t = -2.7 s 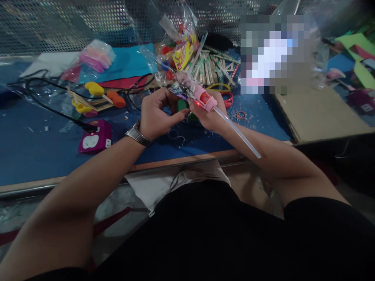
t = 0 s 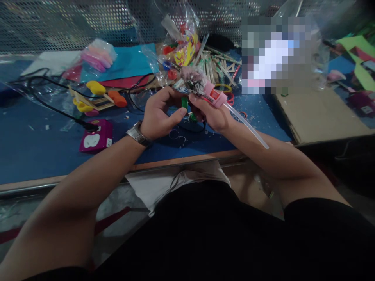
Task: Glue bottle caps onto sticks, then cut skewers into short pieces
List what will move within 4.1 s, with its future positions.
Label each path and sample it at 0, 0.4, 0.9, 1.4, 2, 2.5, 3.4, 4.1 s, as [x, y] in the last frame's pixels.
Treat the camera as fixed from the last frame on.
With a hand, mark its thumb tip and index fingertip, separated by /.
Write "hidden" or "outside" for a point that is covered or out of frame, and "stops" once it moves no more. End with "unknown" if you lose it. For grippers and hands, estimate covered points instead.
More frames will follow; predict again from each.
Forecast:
pink hot glue gun: [204, 88] [203, 91] [204, 90] [202, 92] [200, 92] [205, 88] hidden [192, 96]
green bottle cap: [185, 101] [183, 104] [185, 102] [185, 102] [184, 102] [183, 103] [175, 100] [176, 106]
left hand: [186, 115]/[184, 101] [189, 120]/[183, 99] [188, 118]/[186, 99] [186, 125]/[183, 102] [188, 118]/[181, 101] [179, 94]/[185, 111] [180, 98]/[180, 112] [184, 101]/[179, 106]
right hand: [184, 92]/[196, 109] [180, 99]/[193, 109] [182, 97]/[190, 104] [179, 106]/[193, 110] [178, 103]/[192, 111] [183, 97]/[190, 97] unknown

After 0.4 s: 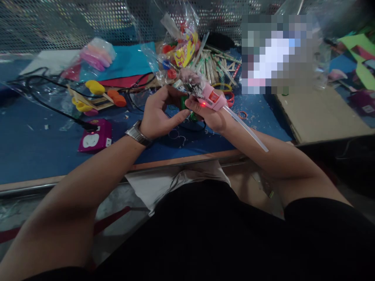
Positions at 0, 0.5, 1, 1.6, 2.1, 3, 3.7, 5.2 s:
pink hot glue gun: [203, 91] [204, 89] [202, 91] [201, 91] [205, 87] hidden [192, 95] [196, 91]
green bottle cap: [183, 103] [185, 101] [185, 102] [184, 101] [183, 102] [175, 99] [176, 106] [184, 101]
left hand: [189, 120]/[183, 98] [188, 118]/[186, 98] [186, 125]/[183, 101] [188, 118]/[181, 101] [179, 93]/[185, 111] [180, 98]/[180, 112] [184, 100]/[179, 106] [181, 97]/[177, 97]
right hand: [180, 98]/[193, 109] [182, 97]/[190, 103] [179, 105]/[193, 110] [178, 103]/[192, 110] [183, 97]/[190, 97] unknown

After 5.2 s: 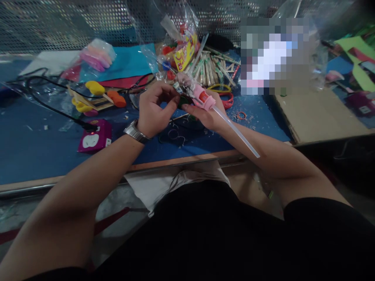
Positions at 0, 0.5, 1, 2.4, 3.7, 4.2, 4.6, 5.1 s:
pink hot glue gun: [196, 91] [200, 90] [200, 89] [205, 86] [199, 89] [200, 87] [199, 89] [195, 94]
left hand: [181, 98]/[177, 97] [183, 98]/[180, 100] [181, 103]/[179, 99] [182, 99]/[178, 102] [184, 105]/[181, 107] [185, 103]/[179, 106] [190, 108]/[180, 106] [188, 108]/[181, 107]
right hand: [177, 106]/[192, 107] [179, 100]/[190, 107] [180, 98]/[190, 107] [185, 91]/[198, 106] [184, 102]/[189, 102] [183, 101]/[191, 100] [182, 103]/[191, 100] [180, 113]/[187, 101]

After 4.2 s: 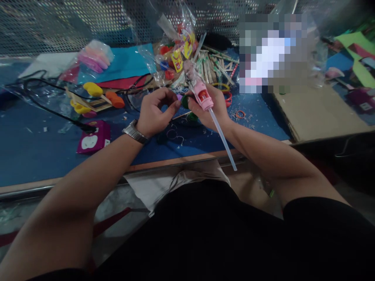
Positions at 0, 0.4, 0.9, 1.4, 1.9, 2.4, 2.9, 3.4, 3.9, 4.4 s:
pink hot glue gun: [198, 87] [197, 88] [192, 94] [191, 93] [191, 93] [189, 95] [188, 94] [192, 93] [188, 97] [188, 101]
green bottle cap: [186, 102] [185, 102] [184, 102] [182, 100] [181, 101] [181, 102] [181, 104] [183, 101] [180, 105] [179, 108]
right hand: [181, 101]/[189, 99] [180, 103]/[189, 100] [177, 113]/[185, 101] [175, 110]/[184, 102] [176, 112]/[182, 100] [175, 112]/[185, 106] [173, 117]/[184, 104] [174, 113]/[184, 99] [172, 116]/[184, 104] [176, 119]/[181, 103]

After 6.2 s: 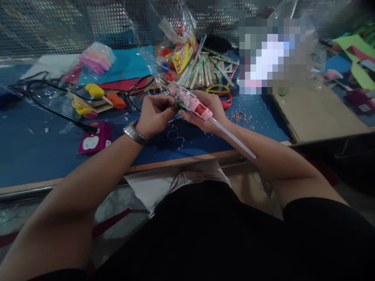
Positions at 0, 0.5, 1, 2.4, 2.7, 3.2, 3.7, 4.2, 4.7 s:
pink hot glue gun: [190, 102] [197, 94] [196, 93] [195, 94] [196, 93] [198, 92] [196, 93] stops
left hand: [183, 108]/[175, 111] [182, 110]/[178, 112] [182, 117]/[182, 111] [183, 113]/[175, 104] [185, 116]/[179, 98] [183, 116]/[179, 99] [184, 120]/[178, 105] [182, 118]/[178, 102] [182, 120]/[178, 106]
right hand: [178, 118]/[188, 111] [183, 110]/[187, 104] [182, 106]/[191, 110] [180, 109]/[188, 105] [180, 106]/[189, 105] [183, 105]/[192, 108] [181, 108]/[187, 108] stops

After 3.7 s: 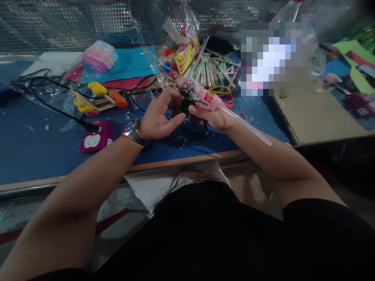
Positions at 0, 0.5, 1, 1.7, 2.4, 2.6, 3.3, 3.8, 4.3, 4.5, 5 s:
left hand: [187, 120]/[180, 105] [185, 118]/[181, 102] [184, 119]/[180, 106] [186, 123]/[176, 108] [186, 123]/[178, 103] [185, 122]/[182, 100] [183, 106]/[176, 103] [180, 99]/[174, 103] stops
right hand: [184, 108]/[189, 108] [184, 107]/[195, 111] [184, 108]/[196, 113] [184, 109]/[195, 113] [183, 109]/[195, 113] [182, 109]/[195, 114] [178, 116]/[183, 103] [179, 113]/[184, 103] [179, 113]/[183, 99] [179, 111]/[184, 98] [177, 110]/[184, 97]

